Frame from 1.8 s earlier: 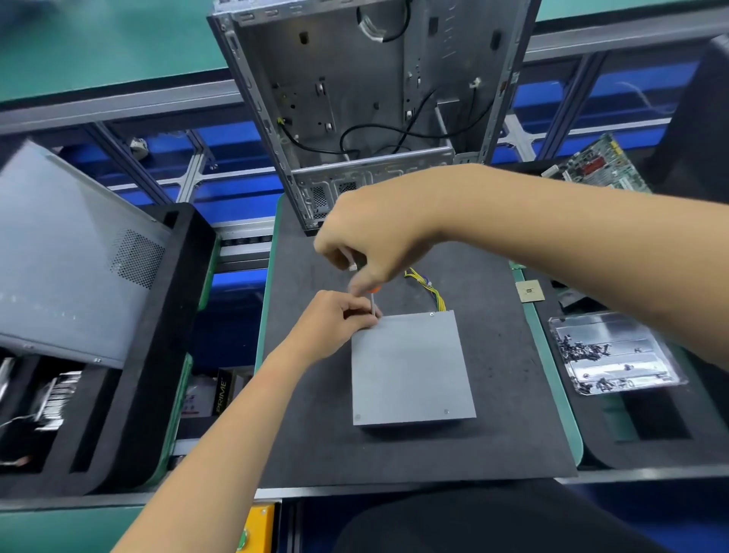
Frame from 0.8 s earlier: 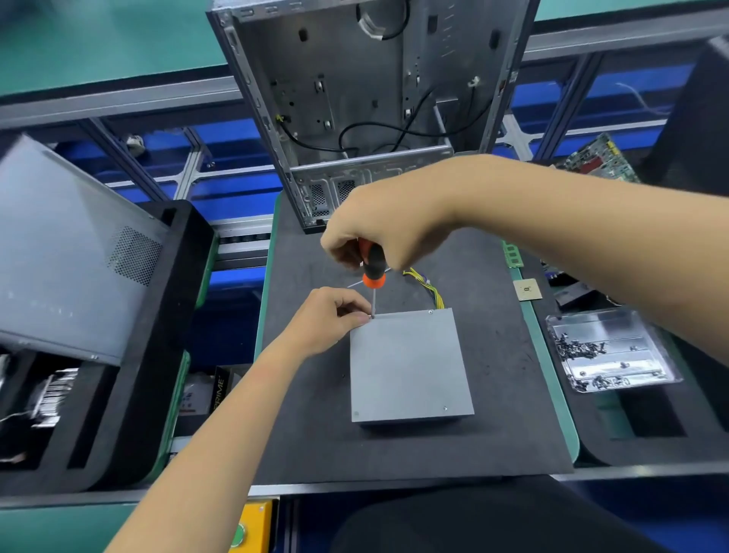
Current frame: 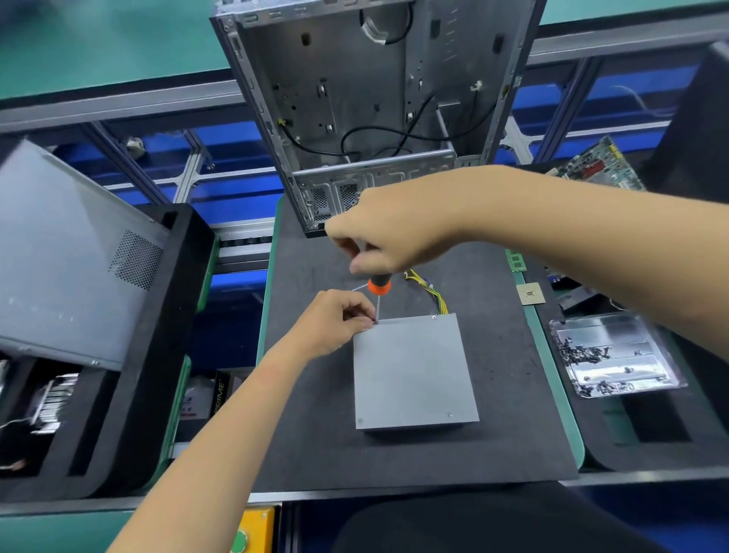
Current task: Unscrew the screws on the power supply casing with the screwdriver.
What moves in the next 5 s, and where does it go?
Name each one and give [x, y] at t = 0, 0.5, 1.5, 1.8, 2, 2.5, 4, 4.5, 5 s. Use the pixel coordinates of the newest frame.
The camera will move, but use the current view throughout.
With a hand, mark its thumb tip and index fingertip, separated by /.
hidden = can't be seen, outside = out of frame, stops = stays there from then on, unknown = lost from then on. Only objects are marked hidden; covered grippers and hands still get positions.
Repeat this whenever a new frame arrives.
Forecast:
right hand: [351, 260]/[362, 246] [342, 253]/[362, 246] [345, 258]/[368, 250] [387, 273]/[368, 270] [348, 251]/[370, 249] [354, 262]/[357, 249] [368, 265]/[354, 253] [355, 267]/[355, 252] [340, 248]/[368, 243]

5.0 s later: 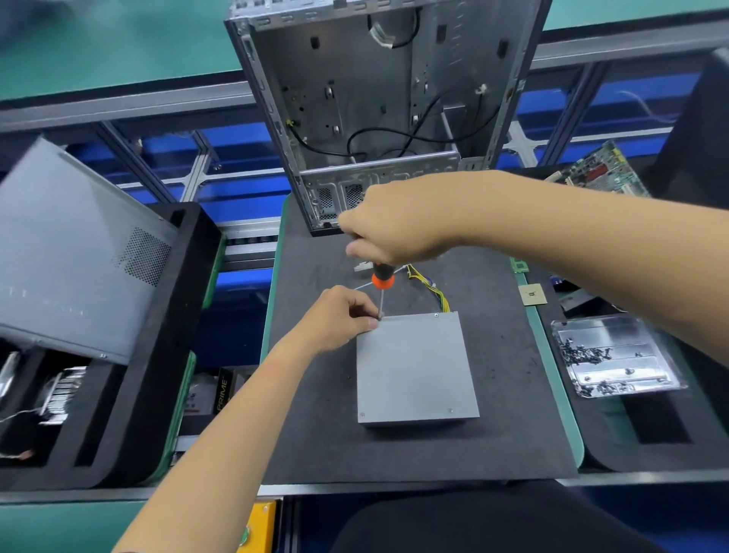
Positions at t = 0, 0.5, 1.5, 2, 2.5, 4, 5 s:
orange and black screwdriver: [383, 277] [386, 272] [398, 236] [403, 254] [385, 261] [460, 260] [449, 272]
left hand: [374, 323]/[379, 323] [374, 323]/[378, 320] [374, 321]/[381, 318] [372, 324]/[377, 325] [369, 318]/[378, 316] [430, 309]/[436, 314] [438, 316]/[445, 317]
right hand: [345, 244]/[372, 239] [346, 236]/[372, 227] [392, 226]/[385, 208] [395, 241]/[392, 223] [383, 248]/[379, 227] [457, 244]/[461, 231] [447, 267]/[439, 274]

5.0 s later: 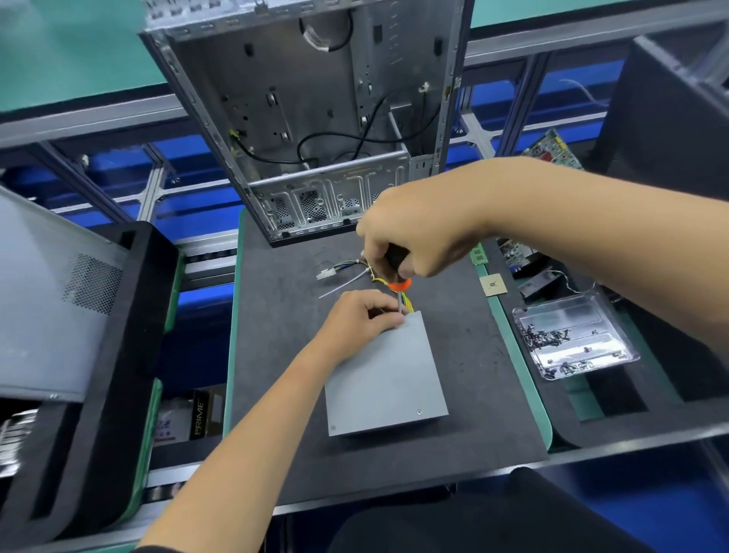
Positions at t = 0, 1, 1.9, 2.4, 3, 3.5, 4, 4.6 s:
right hand: [397, 271]/[389, 279] [390, 270]/[391, 266] [367, 243]/[389, 229] [369, 242]/[392, 233] [391, 251]/[390, 241] [387, 248]/[384, 236] [407, 252]/[382, 248] [406, 263]/[393, 249]

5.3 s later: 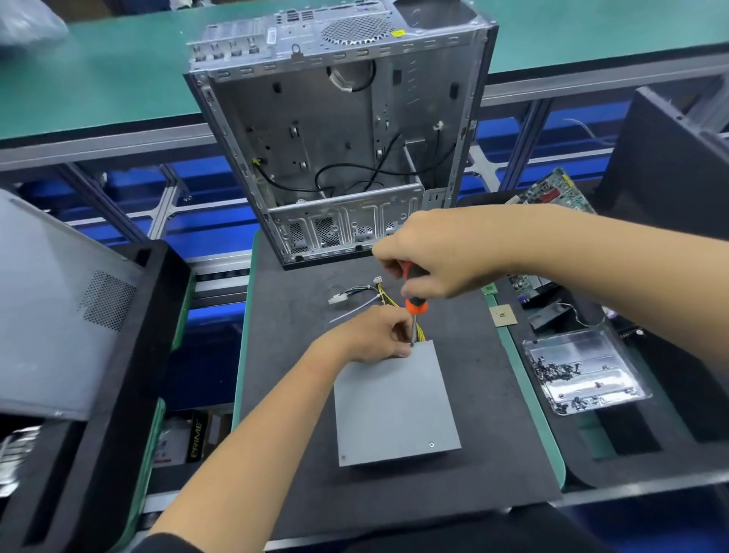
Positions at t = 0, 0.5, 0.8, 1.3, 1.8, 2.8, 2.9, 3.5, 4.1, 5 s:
orange and black screwdriver: [416, 299] [416, 302] [419, 299] [418, 300] [419, 297] [431, 276] [433, 276] [441, 287] [439, 289] [419, 289]
left hand: [405, 348]/[407, 341] [406, 350]/[408, 344] [406, 349]/[410, 344] [406, 348]/[408, 345] [406, 349]/[409, 344] [418, 354]/[416, 339] [425, 358]/[420, 341] [421, 348]/[417, 344] [408, 338]/[408, 343] [407, 346]/[406, 343]
right hand: [400, 287]/[401, 272] [395, 289]/[394, 275] [380, 279]/[409, 268] [426, 290]/[403, 282] [432, 275]/[400, 277] [421, 264]/[415, 241] [424, 264]/[416, 242] [429, 271]/[423, 251] [428, 276]/[422, 254] [415, 274]/[409, 255]

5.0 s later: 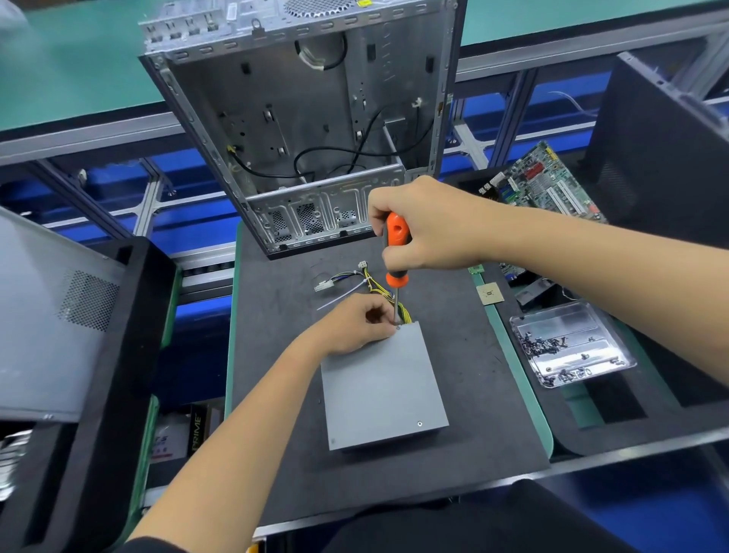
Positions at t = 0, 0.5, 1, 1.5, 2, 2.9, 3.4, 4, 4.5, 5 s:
orange and black screwdriver: [398, 270] [398, 271] [401, 273] [401, 276] [401, 273] [404, 279] [403, 277] [405, 276] [402, 279] [410, 279]
right hand: [392, 256]/[386, 236] [395, 256]/[386, 236] [381, 251]/[397, 242] [383, 268]/[384, 256] [369, 240]/[405, 241] [368, 252]/[399, 249] [382, 253]/[392, 249] [412, 256]/[392, 258] [400, 265]/[389, 256] [407, 269]/[400, 250]

